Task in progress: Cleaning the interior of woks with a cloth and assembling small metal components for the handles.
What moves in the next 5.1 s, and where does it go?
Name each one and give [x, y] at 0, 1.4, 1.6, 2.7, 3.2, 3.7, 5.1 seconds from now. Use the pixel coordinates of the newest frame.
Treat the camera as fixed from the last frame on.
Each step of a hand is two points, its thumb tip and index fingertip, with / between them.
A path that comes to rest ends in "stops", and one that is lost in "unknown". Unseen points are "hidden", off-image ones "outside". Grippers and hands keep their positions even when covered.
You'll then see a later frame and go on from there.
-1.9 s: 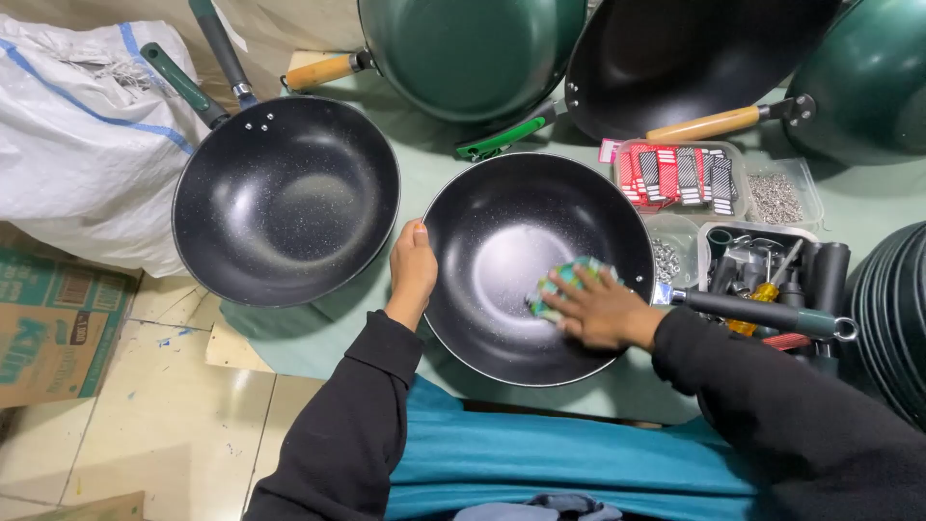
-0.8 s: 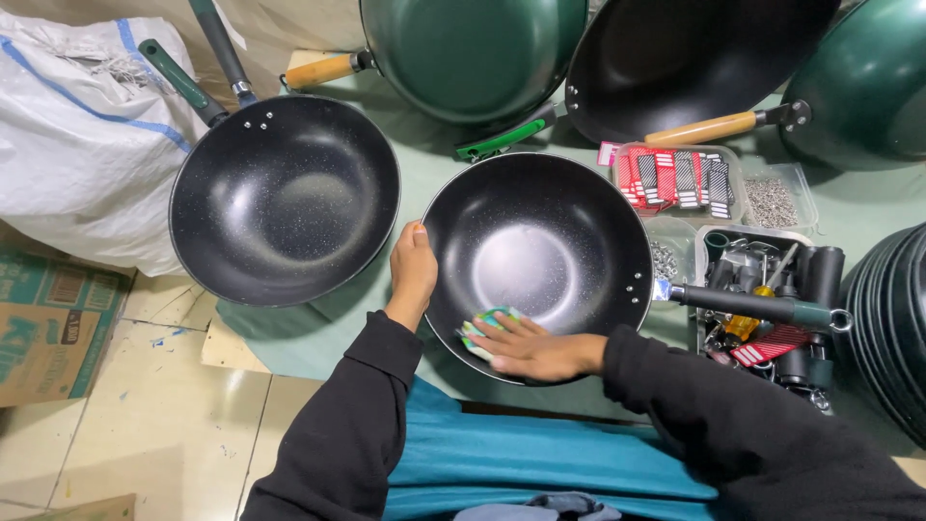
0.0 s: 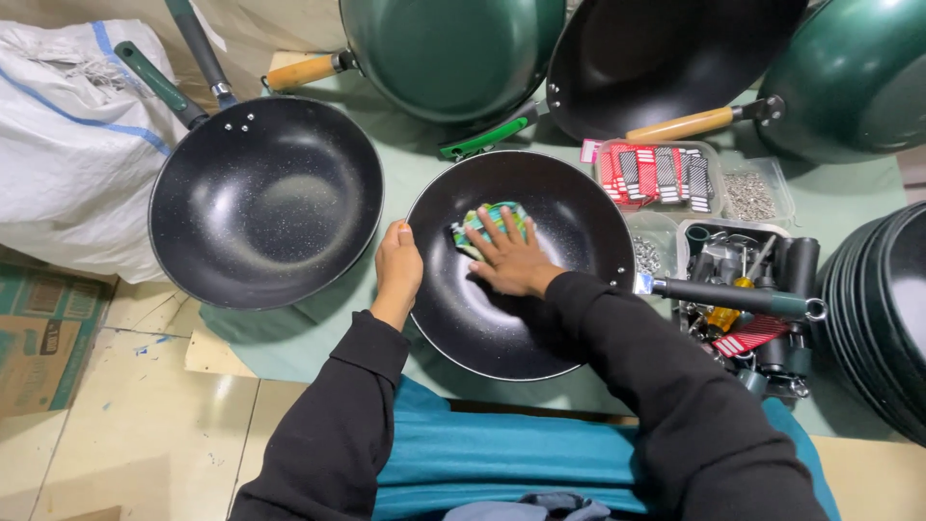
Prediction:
green and multicolored cloth: [489, 227] [526, 188] [464, 198] [587, 228] [524, 157] [425, 204] [629, 239]
left hand: [400, 225]/[413, 223] [400, 223]/[413, 225] [401, 225]/[415, 226] [402, 224]/[416, 220] [404, 227]/[416, 226] [372, 217]/[415, 221] [419, 231]/[423, 216]
right hand: [470, 264]/[469, 230] [494, 225]/[501, 181] [439, 227]/[444, 186] [597, 248]/[582, 215] [518, 167]/[523, 124] [406, 214]/[407, 187] [605, 256]/[601, 228]

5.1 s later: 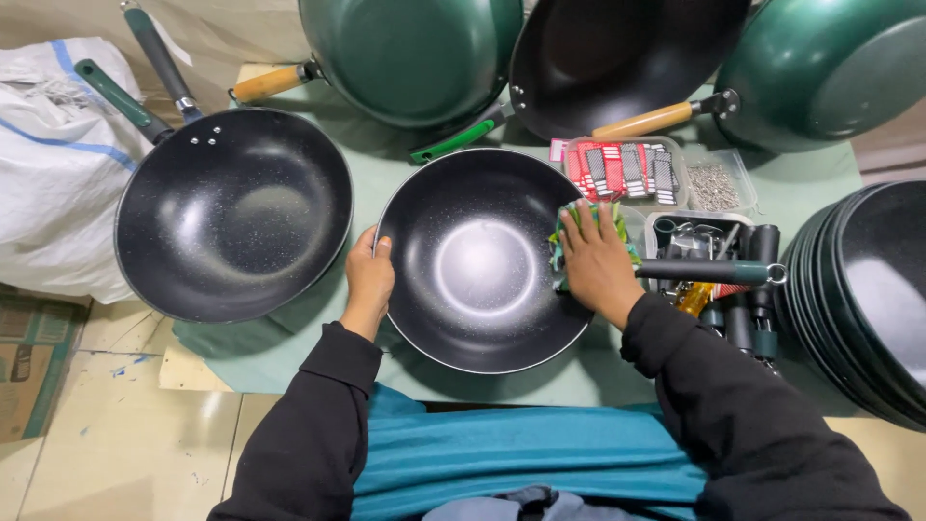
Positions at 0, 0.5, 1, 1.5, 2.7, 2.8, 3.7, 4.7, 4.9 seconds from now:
green and multicolored cloth: [590, 239] [585, 297] [599, 264] [605, 269] [608, 259] [604, 272] [605, 268] [602, 270] [583, 310]
right hand: [568, 257]/[564, 230] [555, 327]/[568, 303] [559, 305]/[573, 261] [578, 284]/[576, 275] [580, 270]/[577, 251] [577, 287]/[573, 276] [573, 283]/[572, 269] [571, 286]/[571, 264] [547, 330]/[557, 310]

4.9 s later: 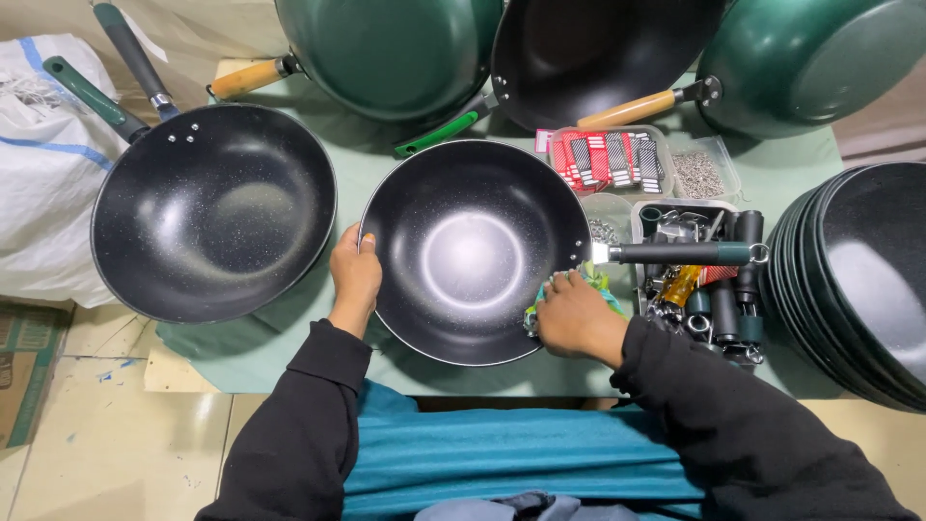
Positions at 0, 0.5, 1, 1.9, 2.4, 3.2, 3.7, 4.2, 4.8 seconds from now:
green and multicolored cloth: [573, 298] [580, 205] [491, 151] [426, 311] [447, 235] [534, 308] [592, 236] [633, 244] [655, 238]
right hand: [538, 320]/[548, 300] [563, 215]/[553, 178] [454, 157]/[459, 124] [407, 340]/[389, 309] [417, 283]/[407, 247] [499, 341]/[500, 329] [568, 255]/[563, 218] [609, 269]/[602, 238] [624, 253]/[618, 226]

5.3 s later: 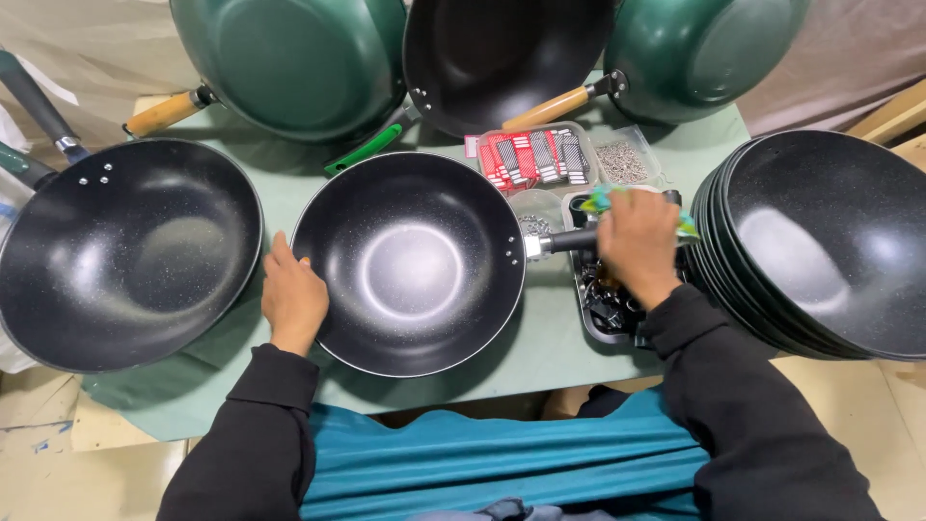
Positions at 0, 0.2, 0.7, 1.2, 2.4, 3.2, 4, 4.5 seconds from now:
green and multicolored cloth: [634, 210] [577, 228] [633, 201] [669, 188] [652, 194] [672, 197] [671, 198] [646, 192]
left hand: [301, 264]/[281, 239] [306, 271]/[303, 229] [313, 279]/[312, 229] [314, 283]/[312, 232] stops
right hand: [609, 213]/[611, 195] [540, 244]/[541, 220] [624, 207]/[637, 194] [674, 193]/[678, 196] [657, 192]/[667, 183] [673, 193]/[677, 190] [668, 187]/[673, 195] [653, 202]/[642, 190]

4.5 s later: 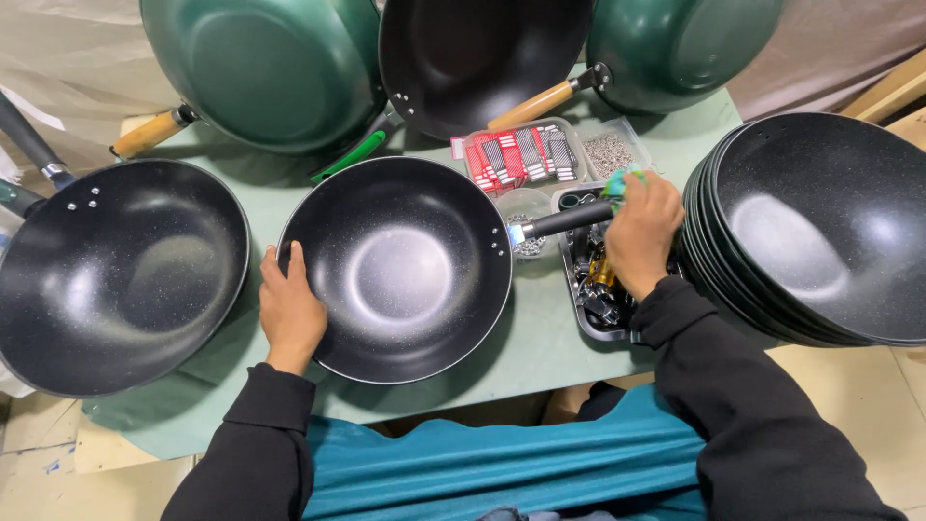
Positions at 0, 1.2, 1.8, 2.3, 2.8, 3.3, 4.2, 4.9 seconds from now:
green and multicolored cloth: [625, 185] [569, 211] [561, 220] [551, 221] [559, 221] [598, 202] [604, 182] [544, 214]
right hand: [632, 195]/[621, 183] [542, 224]/[533, 204] [523, 232]/[509, 226] [530, 235]/[519, 236] [523, 239]/[518, 223] [565, 208]/[569, 202] [599, 191]/[602, 184] [525, 230]/[525, 210]

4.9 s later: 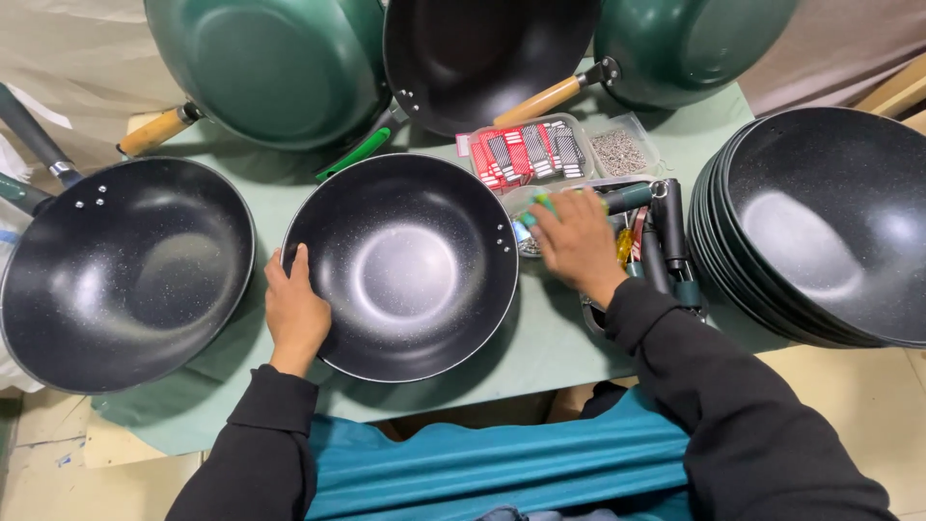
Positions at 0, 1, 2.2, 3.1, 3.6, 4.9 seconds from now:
green and multicolored cloth: [550, 210] [557, 213] [550, 214] [568, 211] [577, 203] [575, 222]
left hand: [305, 303]/[300, 251] [303, 300]/[301, 251] [304, 305]/[299, 251] [302, 339]/[318, 304] [306, 333]/[306, 320] [230, 221]/[254, 269]
right hand: [530, 226]/[531, 206] [520, 233]/[523, 208] [526, 239]/[515, 211] [569, 204]/[561, 202] [584, 203]/[580, 200] [608, 241]/[569, 220]

